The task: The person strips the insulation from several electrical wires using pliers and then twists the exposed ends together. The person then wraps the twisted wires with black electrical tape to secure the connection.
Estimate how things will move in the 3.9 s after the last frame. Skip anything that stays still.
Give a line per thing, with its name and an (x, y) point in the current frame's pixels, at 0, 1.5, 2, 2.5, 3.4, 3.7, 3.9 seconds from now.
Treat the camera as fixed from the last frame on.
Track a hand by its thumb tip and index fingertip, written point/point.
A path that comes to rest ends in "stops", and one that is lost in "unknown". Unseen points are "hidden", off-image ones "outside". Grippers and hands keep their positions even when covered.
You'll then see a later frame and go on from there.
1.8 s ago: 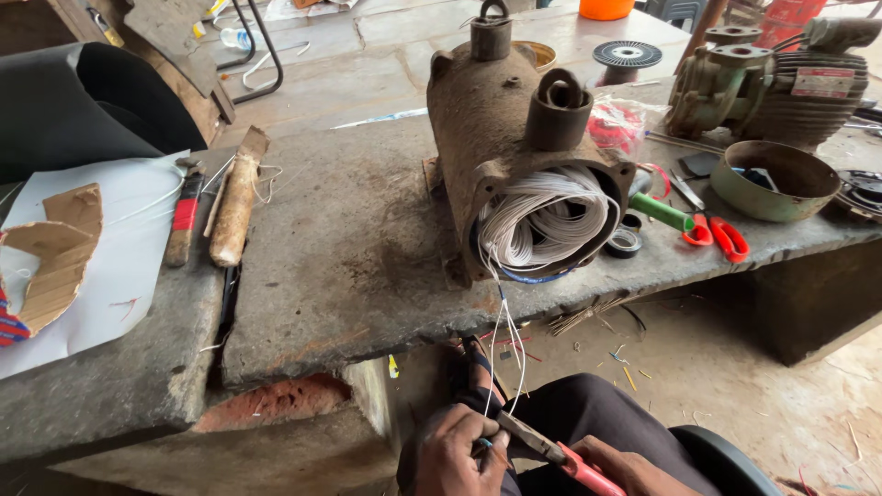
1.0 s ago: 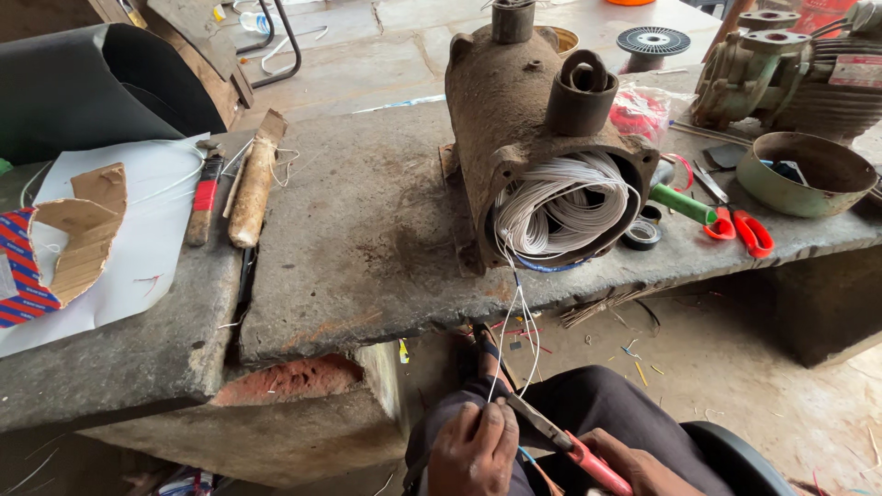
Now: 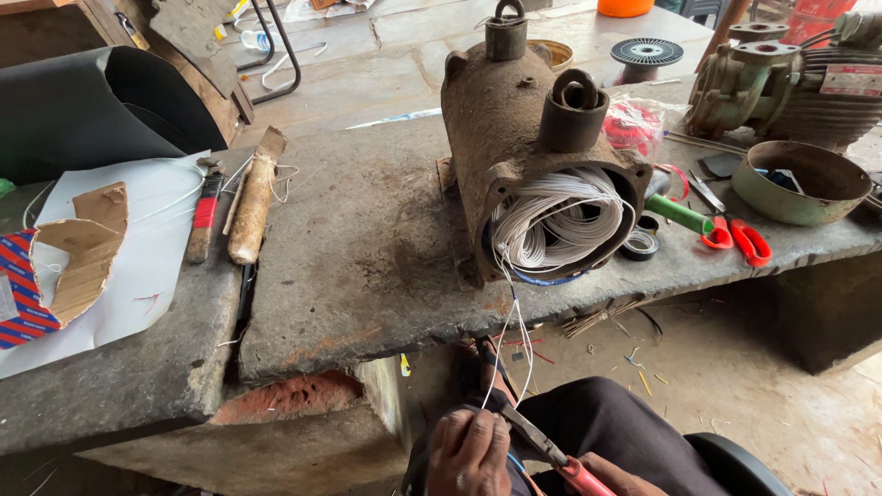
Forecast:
red-handled pliers: (565, 464) (608, 458) (609, 481) (596, 475) (670, 451) (551, 458) (504, 468)
white motor lead wires: (513, 340) (540, 357) (538, 363) (548, 364) (504, 393) (484, 413) (474, 413)
black cable with coloured cores: (513, 459) (511, 447) (512, 453) (516, 459) outside outside outside
left hand: (501, 433)/(498, 416) (531, 446)/(521, 431) (532, 441)/(526, 443) (531, 457)/(532, 461) outside outside outside
right hand: (579, 492)/(563, 468) outside/(601, 458) outside/(596, 445) outside/(581, 450) (735, 470)/(658, 397) (616, 443)/(507, 413) (559, 461)/(455, 426)

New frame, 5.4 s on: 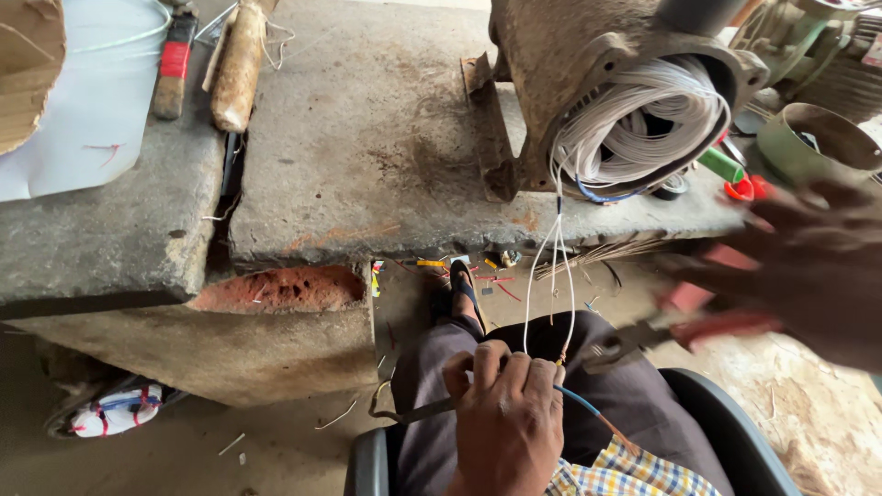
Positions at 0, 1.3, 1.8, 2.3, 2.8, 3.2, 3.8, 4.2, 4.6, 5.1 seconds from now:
red-handled pliers: (678, 320) (578, 339) (560, 341) (565, 373) (548, 365) (547, 334) (542, 345) (611, 310) (555, 289) (549, 293)
white motor lead wires: (553, 280) (495, 275) (487, 277) (491, 270) (524, 259) (540, 248) (530, 251) (522, 266) (523, 274) (520, 275)
black cable with coloured cores: (555, 389) (424, 364) (419, 359) (412, 353) (446, 339) (458, 331) (442, 334) (440, 346) (442, 361) (438, 363)
left hand: (562, 373)/(547, 378) (499, 342)/(492, 340) (490, 342)/(483, 339) (491, 328)/(479, 332) (513, 309)/(505, 315) (522, 301)/(521, 314) (507, 300)/(509, 311) (510, 323)/(505, 320) (523, 341)/(514, 337) (523, 342)/(514, 336)
right hand: (748, 323)/(682, 271) (600, 338)/(632, 349) (570, 357)/(601, 369) (584, 379)/(574, 368) (547, 359)/(538, 371) (546, 354)/(534, 324) (550, 369)/(537, 343) (633, 317)/(605, 282) (593, 275)/(534, 265) (582, 281)/(523, 272)

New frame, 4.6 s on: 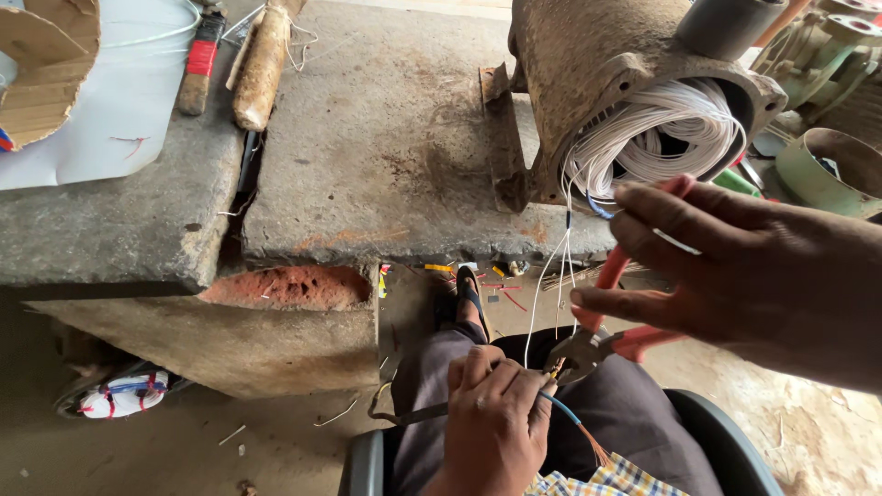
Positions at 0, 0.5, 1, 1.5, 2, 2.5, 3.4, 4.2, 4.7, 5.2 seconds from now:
red-handled pliers: (611, 317) (604, 323) (617, 339) (707, 385) (646, 396) (645, 405) (629, 390) (616, 360) (613, 350) (643, 387)
white motor lead wires: (555, 289) (551, 291) (555, 296) (553, 289) (545, 286) (540, 286) (589, 269) (584, 245) stops
black cable with coloured cores: (433, 411) (426, 416) (432, 417) (430, 403) (422, 397) (419, 399) (568, 353) (561, 331) (558, 329) (558, 322)
left hand: (553, 389)/(540, 381) (554, 391)/(540, 381) (561, 397)/(547, 387) (554, 383)/(543, 372) (545, 379)/(535, 368) (541, 379)/(526, 371) (586, 347)/(574, 341) (579, 322)/(566, 310) (577, 317)/(564, 308) (574, 309)/(567, 303)
right hand: (673, 298)/(579, 277) (659, 307)/(563, 288) (672, 299)/(580, 302) (755, 439)/(729, 423) (697, 447)/(683, 439) (689, 457)/(659, 423) (652, 435)/(620, 362) (644, 398)/(609, 326) (631, 380)/(615, 343) (670, 420)/(651, 364)

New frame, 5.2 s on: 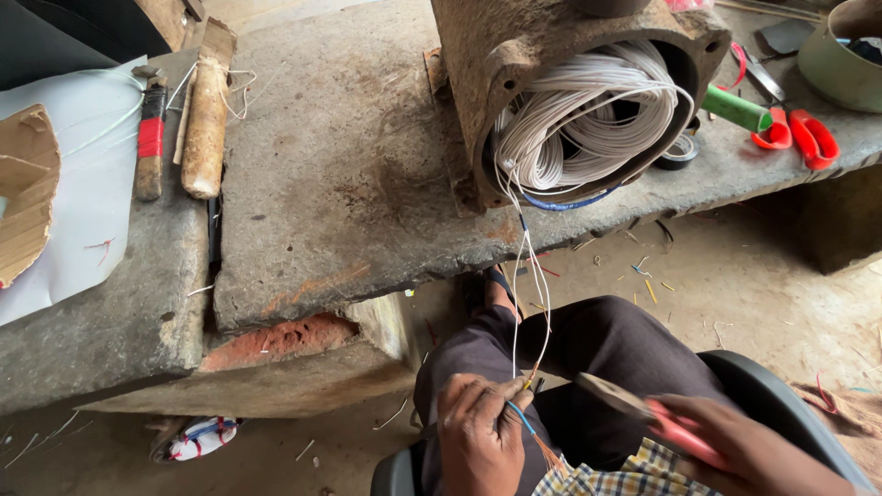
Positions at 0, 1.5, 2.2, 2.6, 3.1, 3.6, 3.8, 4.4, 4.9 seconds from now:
white motor lead wires: (532, 300) (511, 322) (502, 332) (504, 337) (549, 305) (494, 303) stops
black cable with coloured cores: (513, 408) (455, 443) (425, 420) (502, 391) (523, 350) (465, 336) (466, 334) stops
left hand: (528, 389)/(522, 379) (429, 439)/(427, 426) (385, 428)/(386, 413) (485, 382)/(483, 374) (497, 268)/(490, 251) (450, 266)/(448, 263) (449, 266)/(449, 265) (456, 268)/(455, 265) (457, 269)/(454, 265)
right hand: (693, 454)/(662, 388) (573, 320)/(562, 308) (561, 313)/(541, 303) (502, 305)/(475, 292) (512, 245)/(501, 237) (474, 264)/(465, 259) (471, 267)/(462, 259) (476, 268)/(470, 259) (467, 267)/(465, 258)

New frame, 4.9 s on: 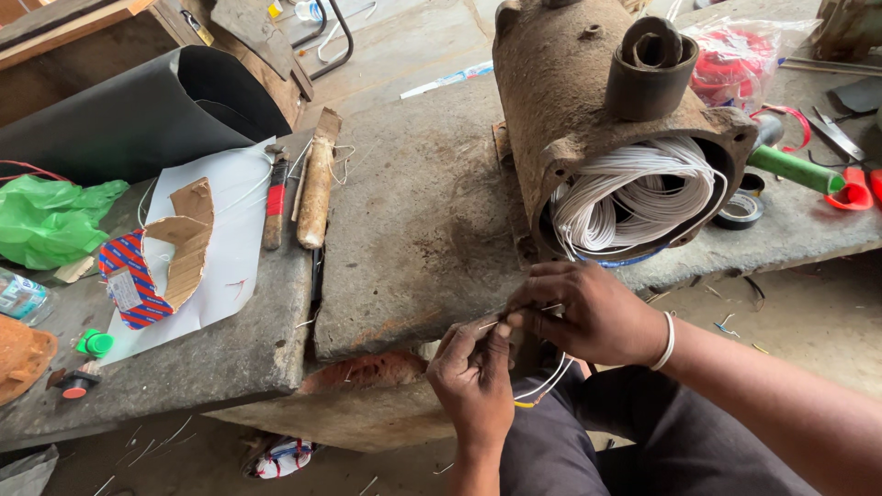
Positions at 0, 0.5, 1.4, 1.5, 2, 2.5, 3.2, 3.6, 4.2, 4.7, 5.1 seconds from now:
black cable with coloured cores: (522, 404) (521, 386) (521, 394) (519, 393) (519, 391) (533, 390) (536, 392) (537, 394) (532, 402) (532, 395) (534, 394)
left hand: (506, 326)/(503, 320) (498, 318)/(495, 312) (504, 322)/(507, 325) (505, 323)/(506, 326) (500, 327)/(502, 324) (519, 334)/(520, 328) (518, 344)/(523, 327) (517, 334)/(518, 329) (516, 335)/(522, 333) (513, 336)/(514, 330) (517, 345)/(518, 332)
right hand: (517, 324)/(516, 312) (526, 331)/(507, 297) (532, 338)/(514, 311) (528, 328)/(521, 309) (527, 334)/(512, 299) (532, 336)/(532, 332) (523, 314)/(532, 321) (543, 345)/(525, 317) (536, 342)/(530, 324) (538, 339)/(527, 312) (554, 352)/(530, 316)

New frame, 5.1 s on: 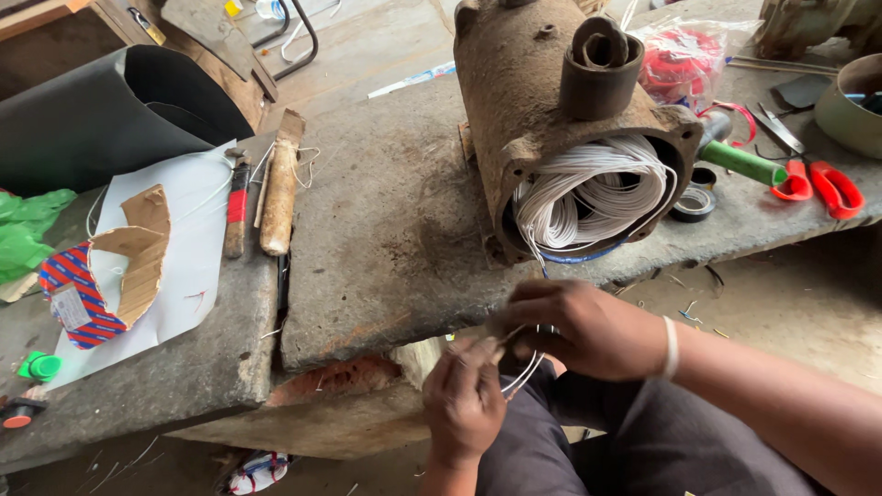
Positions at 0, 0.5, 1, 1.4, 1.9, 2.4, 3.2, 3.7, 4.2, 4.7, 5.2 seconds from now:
red-handled pliers: hidden hidden (701, 431) (622, 387) (609, 381) (596, 381) (612, 366) (615, 426) (534, 466) (522, 442) (602, 400)
white motor lead wires: (532, 364) (542, 322) (549, 308) (550, 306) (552, 305) (558, 303) (552, 302) (528, 326) (534, 330) (530, 317) (540, 310)
black cable with coloured cores: (508, 405) (510, 402) (522, 383) (520, 372) (522, 371) (528, 372) (506, 378) (492, 383) (503, 393) hidden hidden
left hand: (488, 351)/(488, 337) (528, 373)/(527, 368) (538, 361)/(529, 357) (532, 350)/(526, 346) (529, 347)/(525, 342) (533, 347)/(528, 338) (540, 349)/(519, 354) (500, 354)/(497, 344) (513, 367)/(512, 358) (506, 362)/(501, 357) (529, 364)/(524, 345)
right hand: (527, 358)/(501, 320) (732, 489)/(710, 449) (686, 445)/(666, 420) (653, 437)/(619, 384) (629, 425)/(598, 362) (602, 424)/(587, 393) (646, 408)/(633, 382) (648, 456)/(615, 421) (575, 444)/(534, 429) (568, 430)/(529, 415) (611, 437)/(598, 413)

